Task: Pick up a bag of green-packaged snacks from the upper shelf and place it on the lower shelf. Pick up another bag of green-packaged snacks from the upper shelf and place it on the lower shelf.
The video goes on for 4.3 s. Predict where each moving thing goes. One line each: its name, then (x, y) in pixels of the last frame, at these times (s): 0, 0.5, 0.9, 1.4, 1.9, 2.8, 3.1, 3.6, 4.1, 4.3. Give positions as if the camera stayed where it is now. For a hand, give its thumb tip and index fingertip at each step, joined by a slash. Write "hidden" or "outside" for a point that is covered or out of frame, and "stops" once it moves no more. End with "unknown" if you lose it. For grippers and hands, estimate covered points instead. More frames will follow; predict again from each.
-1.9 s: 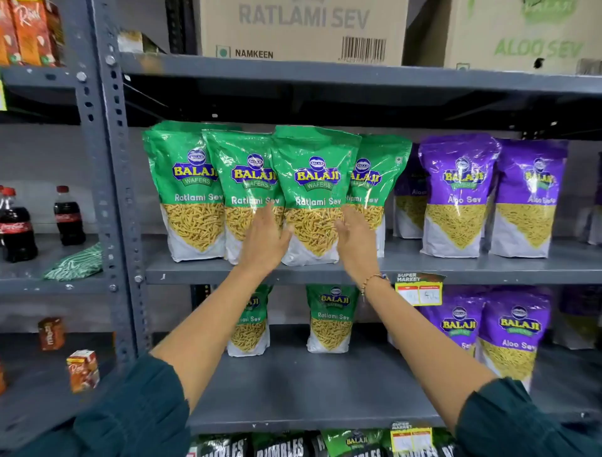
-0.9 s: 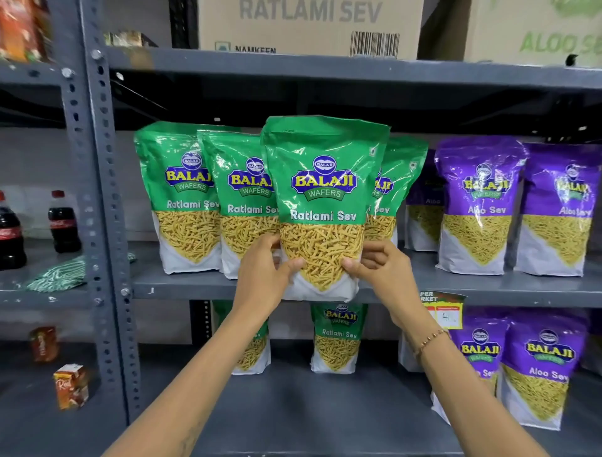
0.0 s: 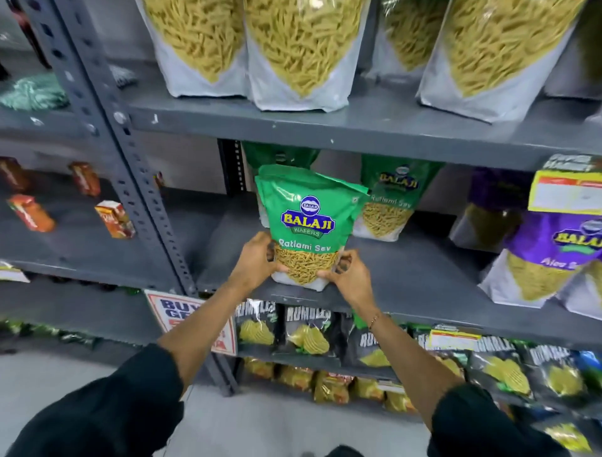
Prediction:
green Balaji Ratlami Sev bag: (308, 229) (305, 218) (298, 216) stops
green Balaji Ratlami Sev bag: (304, 33) (304, 33) (304, 33) (304, 33) outside (380, 248) (402, 231) (400, 227) (407, 222) (407, 222)
left hand: (288, 274)/(282, 245) (283, 255)/(282, 228) (274, 242)/(270, 237) (266, 46)/(236, 23) (296, 66)/(263, 32) (343, 292)/(336, 260) (367, 266)/(363, 243) (367, 261)/(365, 237) (374, 235)/(369, 220) (357, 194)/(360, 193)
right hand: (316, 274)/(336, 261) (314, 257)/(332, 245) (313, 264)/(319, 260) (363, 34)/(374, 28) (356, 58)/(359, 48) (378, 304)/(396, 276) (397, 280)/(413, 260) (398, 271)/(411, 255) (408, 254)/(414, 251) (361, 227)/(356, 223)

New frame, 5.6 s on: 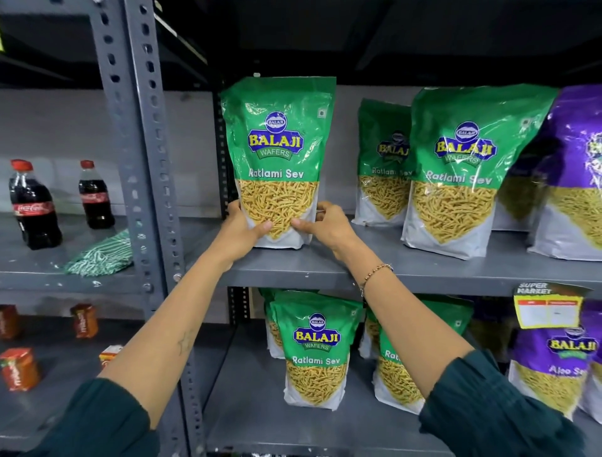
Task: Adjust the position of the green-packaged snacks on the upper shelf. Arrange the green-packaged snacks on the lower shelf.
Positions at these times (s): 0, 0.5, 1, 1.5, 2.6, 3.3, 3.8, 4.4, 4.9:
green Balaji Ratlami Sev bag: (277, 164) (278, 163) (273, 165) (273, 165) (273, 165) (276, 165) (279, 164) (280, 237) (280, 237)
green Balaji Ratlami Sev bag: (461, 172) (461, 172) (461, 173) (429, 169) (418, 170) (407, 233) stops
left hand: (271, 220)/(245, 201) (266, 210)/(238, 186) (415, 198)/(384, 190) (413, 225)/(393, 220) (402, 229)/(373, 220) (276, 238)/(268, 219) (278, 237)/(250, 213) (297, 368)/(292, 354) (308, 399)/(293, 375)
right hand: (289, 222)/(304, 210) (312, 217)/(324, 203) (476, 219)/(501, 216) (438, 228)/(440, 222) (431, 231)/(429, 219) (292, 236)/(312, 219) (296, 235)/(311, 221) (348, 371)/(346, 366) (333, 400)/(340, 380)

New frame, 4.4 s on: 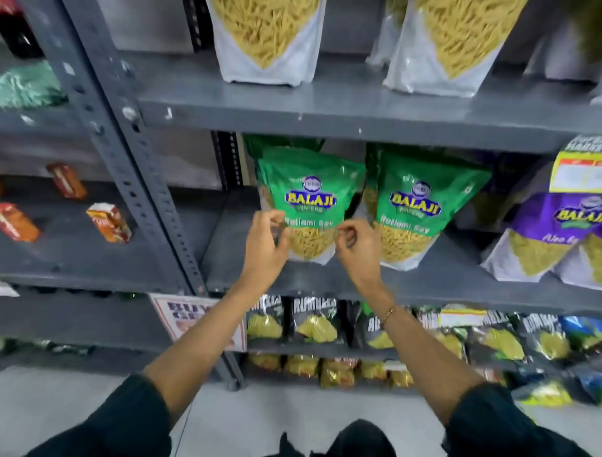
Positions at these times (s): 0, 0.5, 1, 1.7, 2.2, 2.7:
green Balaji Ratlami Sev bag: (310, 206) (310, 205) (278, 207) (273, 207) stops
left hand: (288, 229)/(283, 216) (300, 257)/(285, 237) (270, 260)/(259, 242) (342, 262)/(338, 261) (392, 258)/(372, 234) (395, 261)/(367, 241)
right hand: (341, 234)/(339, 229) (323, 259)/(332, 243) (294, 256)/(304, 241) (401, 272)/(409, 275) (405, 260)/(418, 248) (407, 260)/(412, 245)

